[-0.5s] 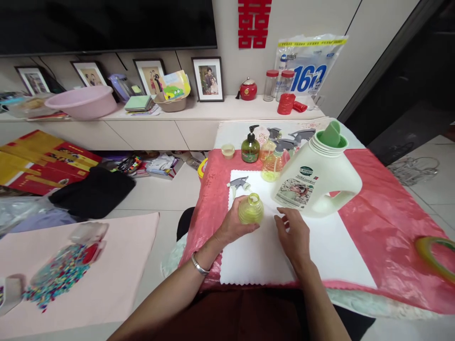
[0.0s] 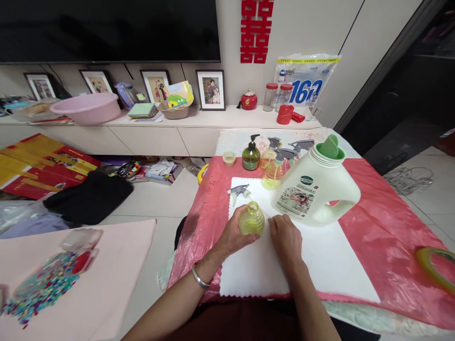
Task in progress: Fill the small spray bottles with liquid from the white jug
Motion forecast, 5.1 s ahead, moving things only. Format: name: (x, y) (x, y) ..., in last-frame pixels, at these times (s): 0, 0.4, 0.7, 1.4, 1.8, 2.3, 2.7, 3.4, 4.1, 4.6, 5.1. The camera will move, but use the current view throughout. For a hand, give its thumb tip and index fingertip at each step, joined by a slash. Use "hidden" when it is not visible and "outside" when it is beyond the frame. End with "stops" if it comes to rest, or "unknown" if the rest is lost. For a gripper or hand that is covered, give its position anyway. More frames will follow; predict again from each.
ribbed yellow spray bottle: (251, 217) (250, 217) (250, 221) (241, 245) (266, 286) (287, 294) (266, 225) (265, 225) (263, 225) stops
grey trigger spray head with tube: (240, 191) (240, 191) (242, 193) (241, 194) (271, 219) (311, 227) (403, 234) (338, 190) (282, 205) (282, 209) (281, 210)
right hand: (273, 220)/(273, 225) (274, 222)/(270, 227) (276, 226)/(272, 231) (268, 250)/(265, 262) (281, 247)/(268, 241) (304, 237)/(299, 233) (385, 235)/(397, 229) (308, 203)/(312, 191) (273, 220)/(270, 211) stops

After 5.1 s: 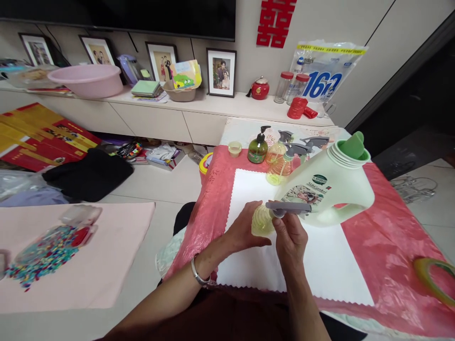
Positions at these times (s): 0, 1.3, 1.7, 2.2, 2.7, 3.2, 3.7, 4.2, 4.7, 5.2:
grey trigger spray head with tube: (288, 207) (280, 213) (279, 212) (269, 213) (270, 209) (270, 203) (274, 204) (278, 203) (276, 206) (281, 209)
left hand: (270, 247)/(266, 203) (278, 214)/(272, 206) (274, 213)/(270, 204) (267, 211)/(271, 205) (269, 211)/(268, 206) (268, 212)/(267, 205) (265, 209)/(268, 206) (268, 210)/(269, 206) (269, 215)/(268, 205) (265, 208)/(265, 205)

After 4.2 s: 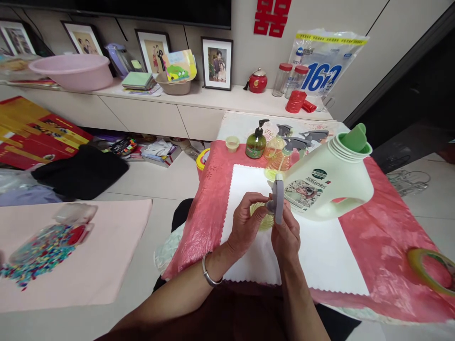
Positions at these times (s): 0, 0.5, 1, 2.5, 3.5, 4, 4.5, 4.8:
ribbed yellow spray bottle: (262, 216) (260, 214) (260, 216) (260, 212) (261, 213) (269, 215) (274, 219) (285, 239)
grey trigger spray head with tube: (277, 199) (275, 201) (281, 204) (281, 203) (283, 202) (301, 202) (310, 203) (344, 235)
left hand: (268, 206)/(268, 202) (269, 211)/(268, 201) (264, 204)/(265, 201) (275, 215)/(266, 197) (271, 211)/(267, 201) (253, 215)/(260, 201) (282, 243)/(264, 202) (282, 278)/(277, 208)
right hand: (276, 212)/(271, 199) (269, 213)/(271, 201) (267, 213)/(272, 198) (266, 212)/(271, 204) (255, 215)/(264, 202) (259, 219)/(275, 201) (267, 230)/(281, 205) (283, 263)/(295, 211)

